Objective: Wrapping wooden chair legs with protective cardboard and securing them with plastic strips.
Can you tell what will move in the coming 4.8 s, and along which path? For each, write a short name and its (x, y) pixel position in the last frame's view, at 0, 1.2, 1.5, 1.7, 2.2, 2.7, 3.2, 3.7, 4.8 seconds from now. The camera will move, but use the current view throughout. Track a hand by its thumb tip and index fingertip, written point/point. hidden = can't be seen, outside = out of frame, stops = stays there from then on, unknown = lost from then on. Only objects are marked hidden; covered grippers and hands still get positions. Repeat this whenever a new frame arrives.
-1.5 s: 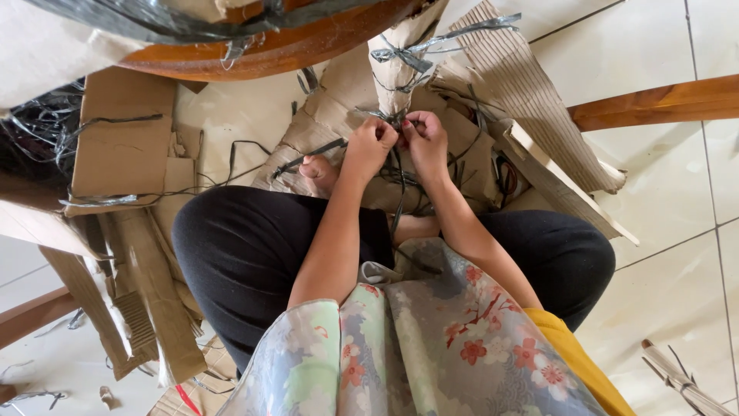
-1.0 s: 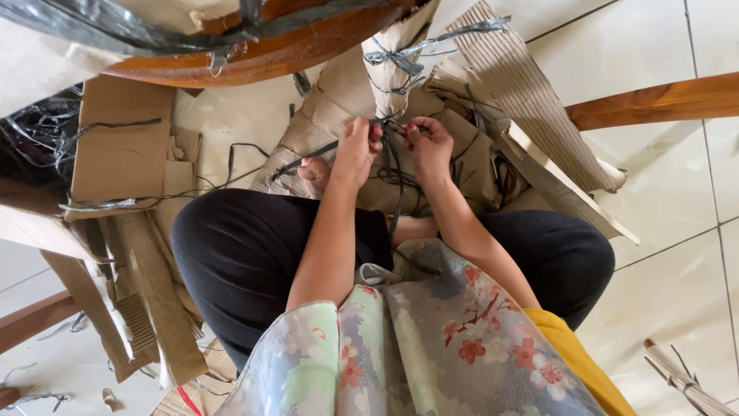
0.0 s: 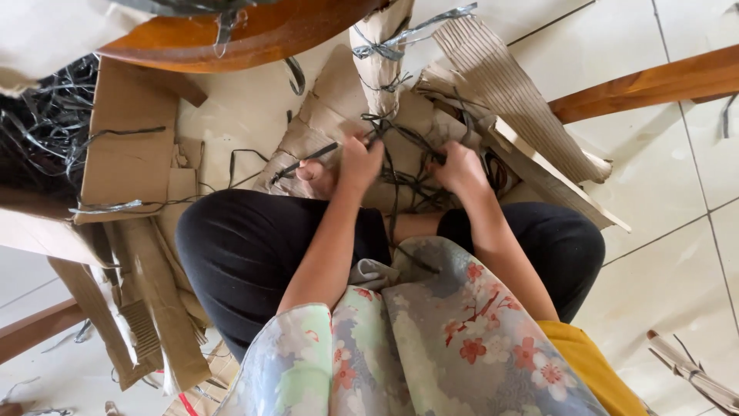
wooden chair with cardboard-covered seat: (225, 25) (225, 25) (225, 25) (225, 25) (225, 25) outside outside outside outside
short black plastic strip: (382, 122) (396, 130) (396, 130) (396, 130) (396, 130) (396, 130) hidden hidden hidden
bunch of black plastic strips: (425, 183) (478, 164) (507, 146) (459, 139) (454, 172) stops
left hand: (379, 140)/(366, 132) (450, 197)/(450, 171) (439, 208)/(449, 194) (424, 198)/(431, 179) (354, 164)/(317, 129) (384, 92)/(249, 46) (396, 116)/(260, 60) (381, 91)/(207, 31) (344, 180)/(278, 156)
right hand: (430, 167)/(444, 155) (484, 141)/(485, 132) (514, 127)/(520, 126) (463, 154)/(468, 134) (399, 100)/(440, 43) (382, 42)/outside (393, 71)/(424, 30) (359, 71)/(404, 51) (477, 71)/(476, 52)

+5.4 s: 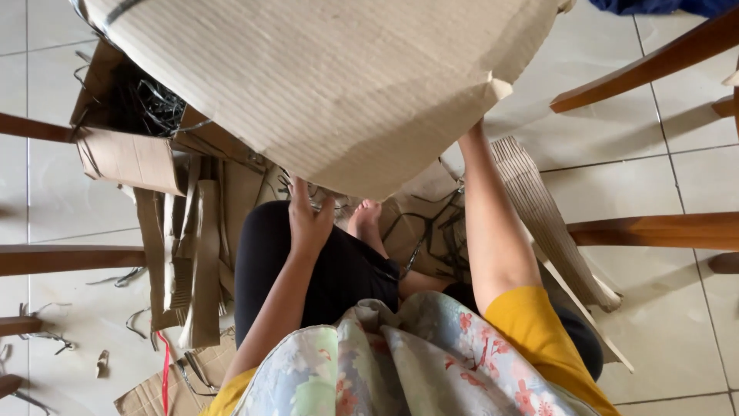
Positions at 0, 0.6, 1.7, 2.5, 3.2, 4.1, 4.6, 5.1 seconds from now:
wooden chair with cardboard-covered seat: (341, 75) (367, 88) (402, 55) (402, 48) (418, 71) (410, 43) (461, 57) (406, 42)
left hand: (328, 203)/(295, 166) (307, 188)/(288, 146) (415, 172)/(343, 110) (355, 122)/(283, 40) (383, 103)/(305, 25) (411, 223)/(418, 176) (438, 250)/(454, 208) (430, 267)/(445, 243)
right hand: (480, 128)/(487, 110) (459, 130)/(482, 116) (452, 144)/(465, 129) (424, 158)/(440, 158) (436, 153)/(457, 152) (436, 131)/(459, 129) (435, 104)/(457, 99) (423, 133)/(451, 120)

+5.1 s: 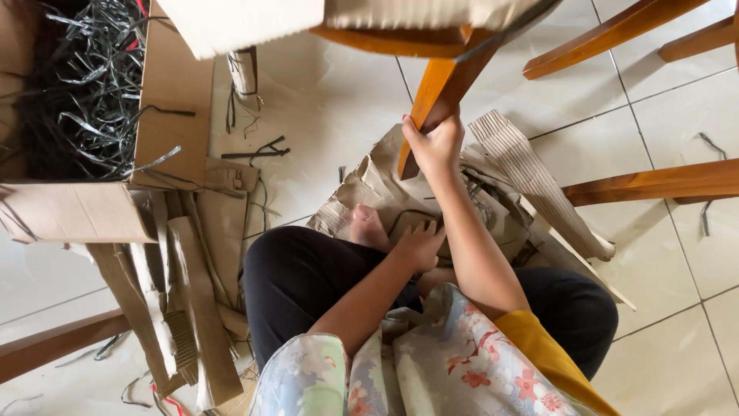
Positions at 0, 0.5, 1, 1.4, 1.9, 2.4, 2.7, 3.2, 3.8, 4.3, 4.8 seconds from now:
wooden chair with cardboard-covered seat: (387, 29) (344, 58) (296, 92) stops
corrugated cardboard strip: (531, 183) (531, 183) (531, 183) (531, 183) (513, 208) (465, 235) (480, 237) (469, 218) (433, 194) (414, 165) (413, 168)
left hand: (432, 256)/(442, 229) (437, 260)/(434, 252) (443, 259)/(455, 249) (466, 252)/(482, 248) (473, 246)/(491, 241) (458, 256)/(464, 238) (460, 268)/(456, 238) (454, 243)/(437, 193) (419, 200)/(404, 190) (397, 172)/(387, 163) (390, 177)/(367, 161)
right hand: (408, 123)/(434, 105) (397, 148)/(429, 132) (475, 224)/(483, 212) (490, 213)/(498, 197) (512, 209)/(519, 199) (498, 220)/(501, 220) (458, 228)/(453, 222) (465, 241)/(494, 212) (481, 184)/(481, 182) (443, 154)/(467, 133) (431, 163)/(478, 130)

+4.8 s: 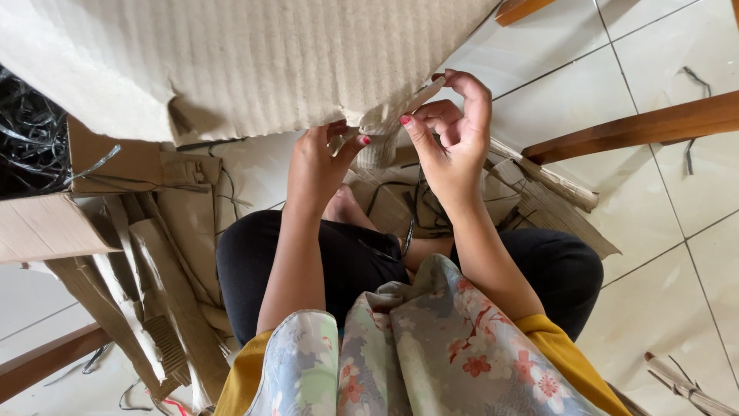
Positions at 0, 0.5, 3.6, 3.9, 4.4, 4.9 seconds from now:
corrugated cardboard strip: (387, 129) (385, 122) (344, 146) (344, 146) (392, 127) (375, 122)
long black plastic strip: hidden hidden (389, 162) (418, 130) (471, 121) (453, 96)
left hand: (366, 143)/(340, 129) (362, 148)/(348, 131) (328, 334)/(315, 347) (332, 210)/(327, 239) (380, 148)/(356, 122) (354, 120)/(343, 115)
right hand: (403, 121)/(447, 77) (388, 136)/(417, 103) (406, 170)/(408, 169) (447, 145)/(452, 151) (473, 147)/(492, 156) (458, 138)/(471, 147)

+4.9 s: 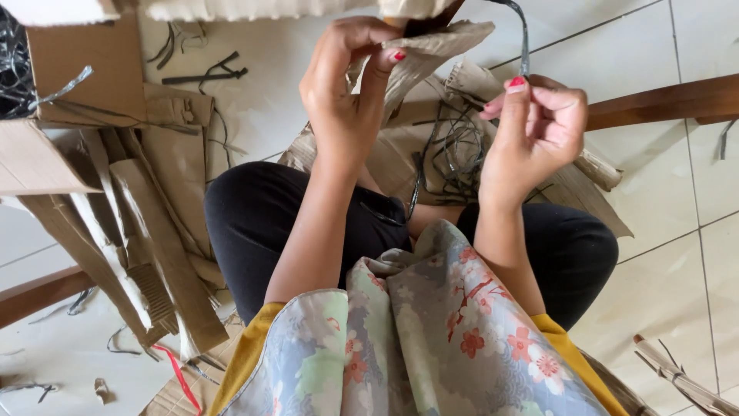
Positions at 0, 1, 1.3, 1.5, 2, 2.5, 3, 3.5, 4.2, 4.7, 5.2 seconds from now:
corrugated cardboard strip: (416, 55) (427, 93) (421, 90) (415, 100) (417, 92) (425, 77) (416, 83) (417, 82) (415, 61) (407, 84) (415, 87)
long black plastic strip: (522, 29) hidden hidden hidden hidden hidden hidden hidden (388, 58) (400, 78) (390, 84)
left hand: (399, 45)/(389, 35) (412, 60)/(419, 70) (416, 51)/(422, 55) (414, 39)/(419, 39) (411, 27)/(414, 24) (430, 38)/(430, 37) (424, 41)/(424, 40) (426, 38)/(418, 53) (341, 125)/(369, 103) (373, 71)/(389, 65) (369, 50)/(411, 65)
right hand: (515, 86)/(532, 97) (483, 40)/(501, 29) (439, 60)/(474, 15) (436, 65)/(447, 76) (455, 71)/(447, 15) (464, 57)/(477, 34) (431, 48)/outside (442, 50)/outside (424, 33)/(485, 56) (424, 50)/outside (459, 41)/outside

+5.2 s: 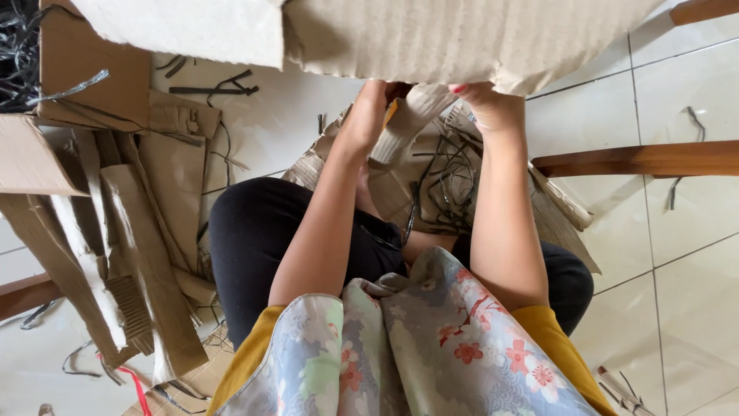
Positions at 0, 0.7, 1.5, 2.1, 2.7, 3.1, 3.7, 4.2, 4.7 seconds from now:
corrugated cardboard strip: (413, 113) (415, 111) (470, 99) hidden hidden hidden (483, 118) hidden hidden
long black plastic strip: (403, 104) (391, 109) (477, 109) (515, 93) (498, 90) (476, 104) (467, 112) (464, 127) (466, 124)
left hand: (383, 74)/(415, 92) (402, 83)/(403, 73) (461, 102)/(468, 87) (468, 99)/(476, 81) (457, 120)/(480, 95) (444, 129)/(479, 100) (457, 113)/(462, 107) (457, 110)/(476, 114) (453, 113)/(470, 123)
right hand: (459, 75)/(515, 48) (459, 78)/(486, 50) (506, 72)/(501, 85) (528, 98)/(522, 97) (469, 115)/(475, 114) (487, 108)/(500, 95) (506, 113)/(497, 122) (477, 98)/(475, 91) (485, 108)/(475, 88)

